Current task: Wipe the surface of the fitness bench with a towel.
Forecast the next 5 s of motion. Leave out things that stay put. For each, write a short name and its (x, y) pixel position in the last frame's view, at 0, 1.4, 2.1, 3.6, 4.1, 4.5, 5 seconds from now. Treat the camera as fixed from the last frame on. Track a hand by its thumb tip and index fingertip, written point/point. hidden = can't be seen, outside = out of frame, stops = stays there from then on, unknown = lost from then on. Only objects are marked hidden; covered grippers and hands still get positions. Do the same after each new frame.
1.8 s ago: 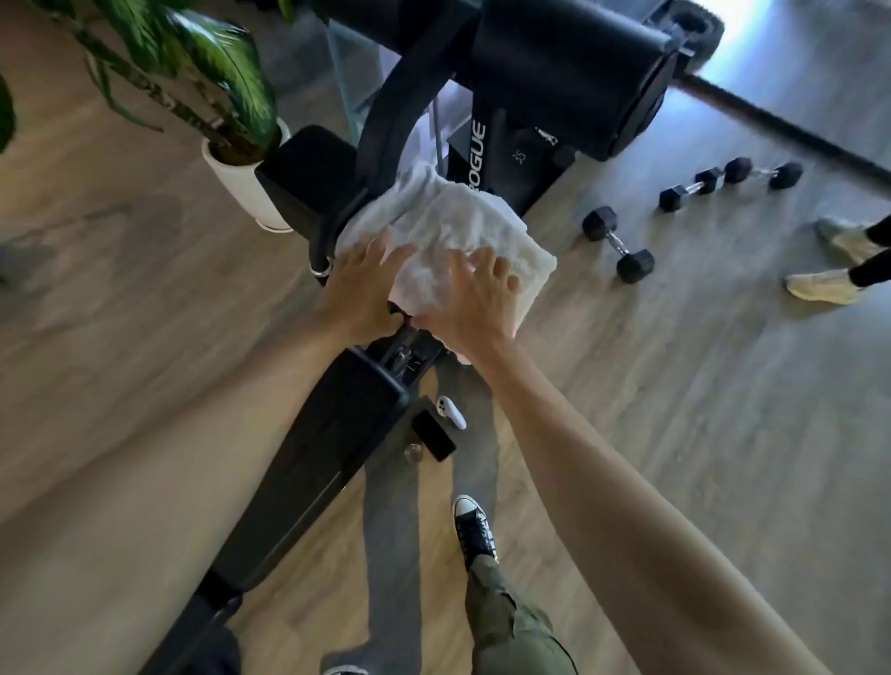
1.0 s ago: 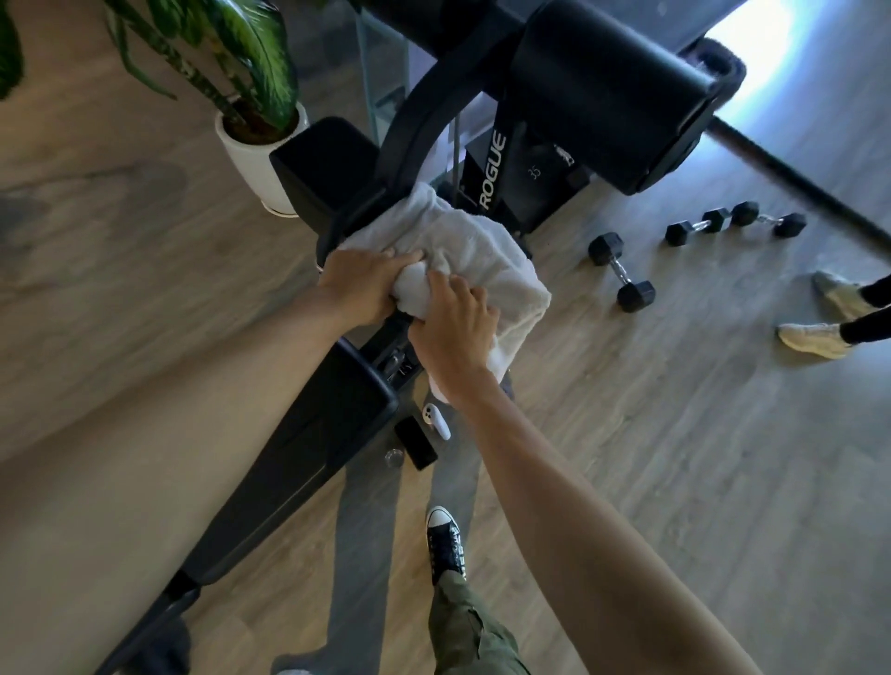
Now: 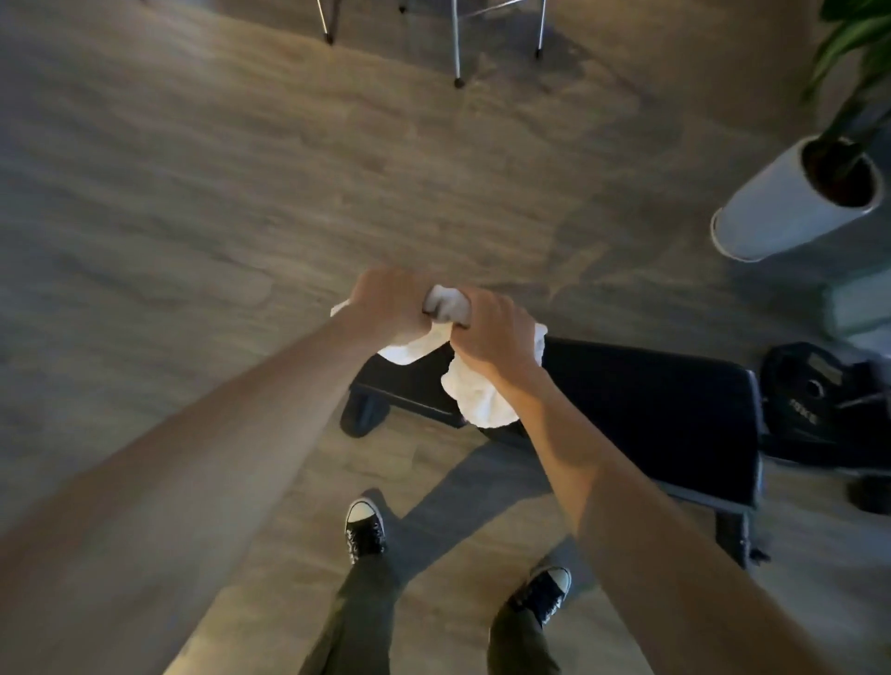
white towel: (448, 341) (378, 334) (422, 338) (468, 354) (486, 381) (508, 378) (535, 364)
left hand: (418, 316)/(422, 308) (373, 357)/(371, 323) (421, 361)/(417, 328) (466, 384)/(457, 350) (489, 424)/(481, 385) (518, 406)/(507, 368) (541, 403)/(532, 362)
right hand: (468, 330)/(457, 310) (379, 361)/(379, 330) (436, 365)/(425, 332) (470, 377)/(466, 352) (490, 427)/(492, 384) (521, 408)/(522, 368) (540, 396)/(546, 358)

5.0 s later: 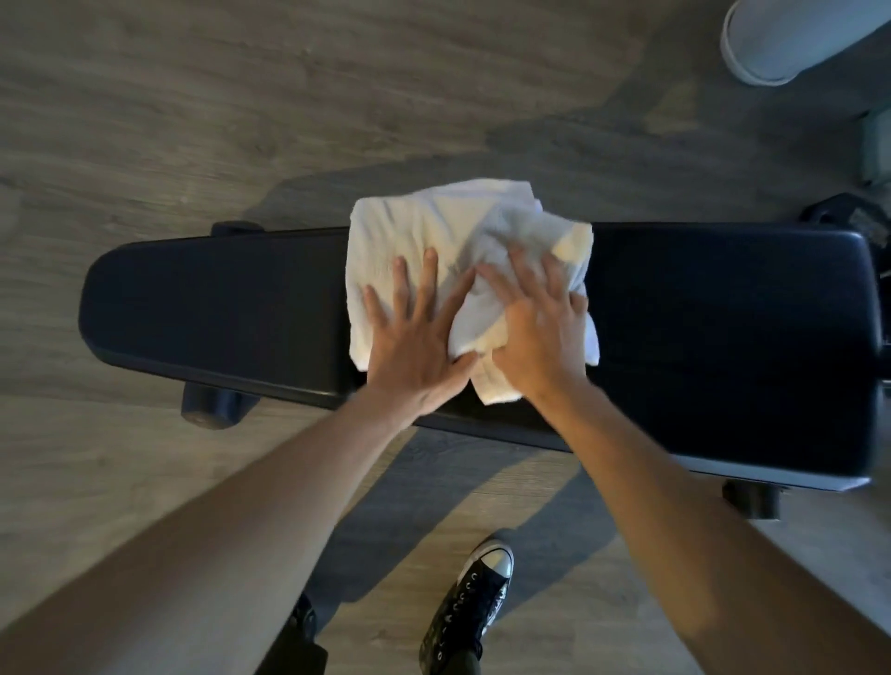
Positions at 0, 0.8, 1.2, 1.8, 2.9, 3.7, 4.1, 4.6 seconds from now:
white towel: (469, 276) (552, 268) (577, 281) (588, 362) (656, 395) (781, 264) (749, 386) (835, 319)
left hand: (487, 348)/(463, 271) (559, 321)/(552, 249) (584, 356)/(570, 280) (607, 435)/(586, 355) (670, 482)/(662, 396) (781, 328)/(792, 250) (756, 480)/(752, 398) (849, 392)/(842, 314)
right hand: (485, 334)/(489, 261) (575, 313)/(577, 248) (600, 350)/(604, 277) (606, 453)/(616, 370) (661, 487)/(691, 405) (794, 320)/(815, 254) (730, 487)/(789, 408) (824, 385)/(877, 321)

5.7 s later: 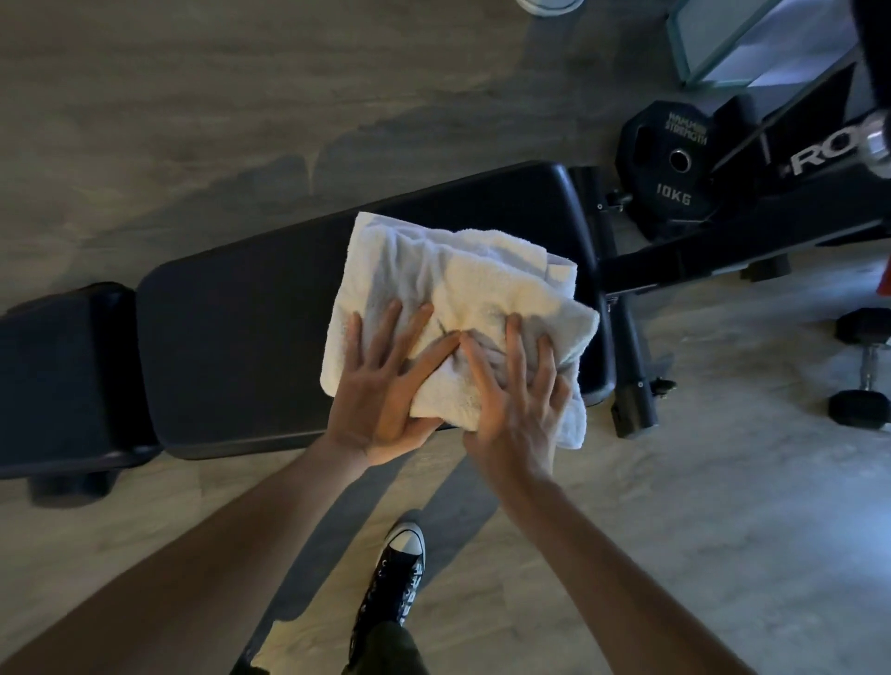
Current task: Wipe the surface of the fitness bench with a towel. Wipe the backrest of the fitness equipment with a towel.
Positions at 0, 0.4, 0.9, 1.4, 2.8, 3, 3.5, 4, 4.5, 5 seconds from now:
white towel: (459, 323) (440, 232) (439, 251) (407, 303) (221, 352) (198, 290) (218, 355) (171, 331) hidden hidden
left hand: (453, 401)/(445, 333) (450, 282)/(426, 219) (441, 324)/(426, 254) (414, 385)/(398, 311) (228, 418)/(195, 342) (207, 341)/(176, 273) (230, 438)/(193, 358) (138, 352)/(155, 280) unknown
right hand: (472, 417)/(472, 331) (472, 280)/(450, 215) (465, 320)/(448, 245) (440, 389)/(420, 302) (269, 401)/(218, 331) (245, 329)/(193, 264) (268, 422)/(226, 355) (220, 368)/(216, 273) unknown

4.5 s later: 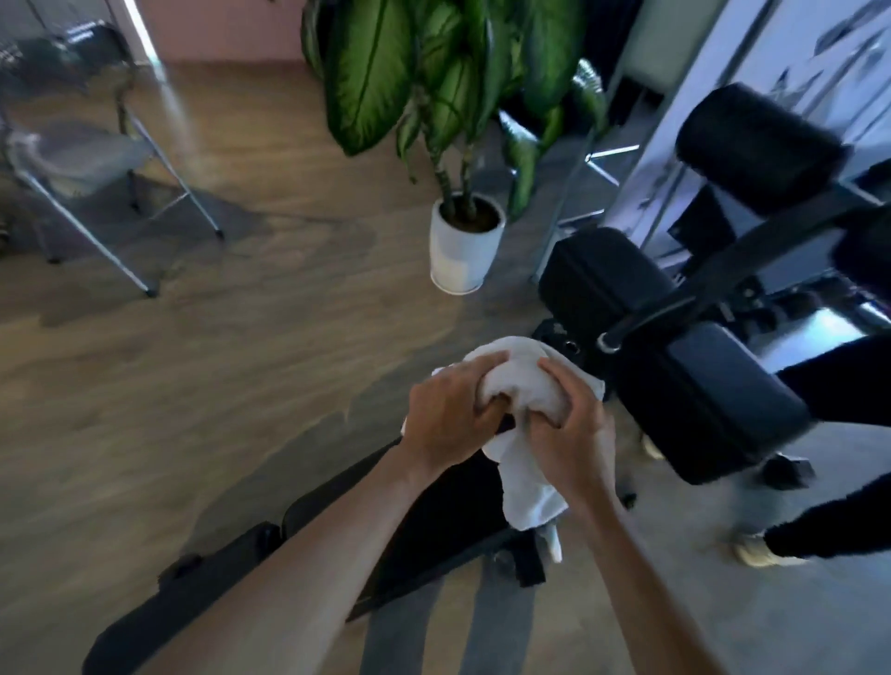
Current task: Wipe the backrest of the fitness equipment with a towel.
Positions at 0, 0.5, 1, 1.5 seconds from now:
white towel: (521, 404) (802, 314) (739, 369) (747, 371)
left hand: (502, 394)/(504, 349) (802, 262)/(816, 224) (660, 388)/(728, 367) (720, 375)/(746, 335)
right hand: (531, 408)/(545, 356) (853, 288)/(854, 239) (719, 447)/(729, 380) (730, 396)/(783, 353)

